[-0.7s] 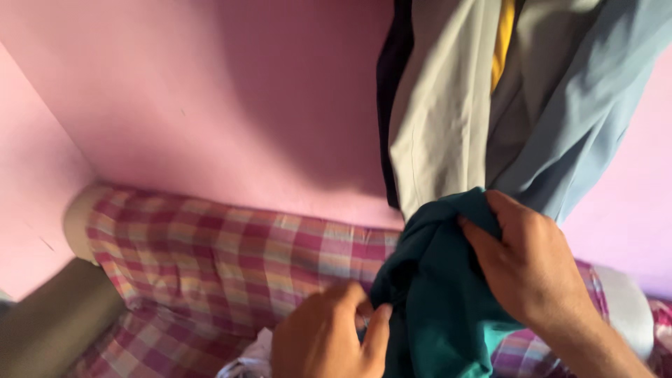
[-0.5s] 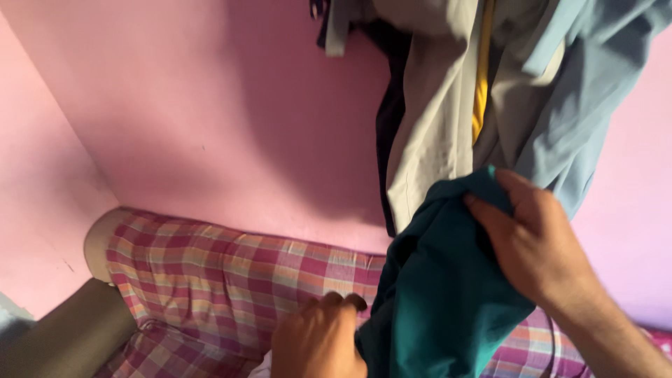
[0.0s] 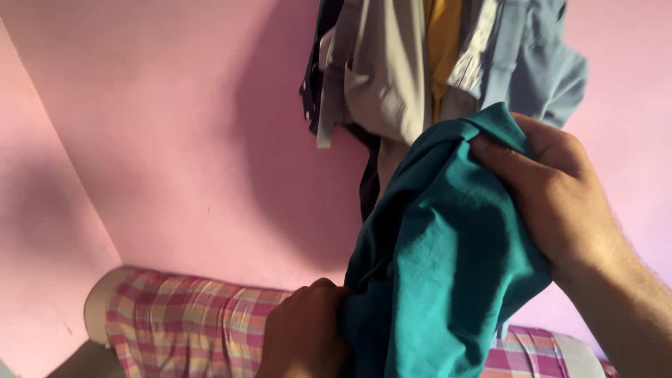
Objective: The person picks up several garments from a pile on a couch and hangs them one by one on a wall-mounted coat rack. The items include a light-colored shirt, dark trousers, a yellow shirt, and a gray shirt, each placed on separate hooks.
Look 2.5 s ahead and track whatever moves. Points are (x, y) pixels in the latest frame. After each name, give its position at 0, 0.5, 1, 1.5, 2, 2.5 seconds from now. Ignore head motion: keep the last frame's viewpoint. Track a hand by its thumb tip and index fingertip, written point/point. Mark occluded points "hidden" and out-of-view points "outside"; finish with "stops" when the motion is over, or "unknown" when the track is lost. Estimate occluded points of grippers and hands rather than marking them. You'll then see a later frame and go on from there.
teal button-up shirt: (446, 257) (458, 262) (412, 263) (378, 285) (394, 255) (398, 239)
left hand: (333, 327)/(352, 294) (341, 244)/(328, 206) (374, 181)/(362, 165) (379, 212)/(380, 197) (380, 194)/(360, 200) (347, 205)/(343, 203)
right hand: (483, 142)/(465, 145) (497, 161)/(495, 167) (414, 268)/(453, 225) (392, 225)/(396, 246) (443, 127)/(421, 148) (478, 116)/(459, 127)

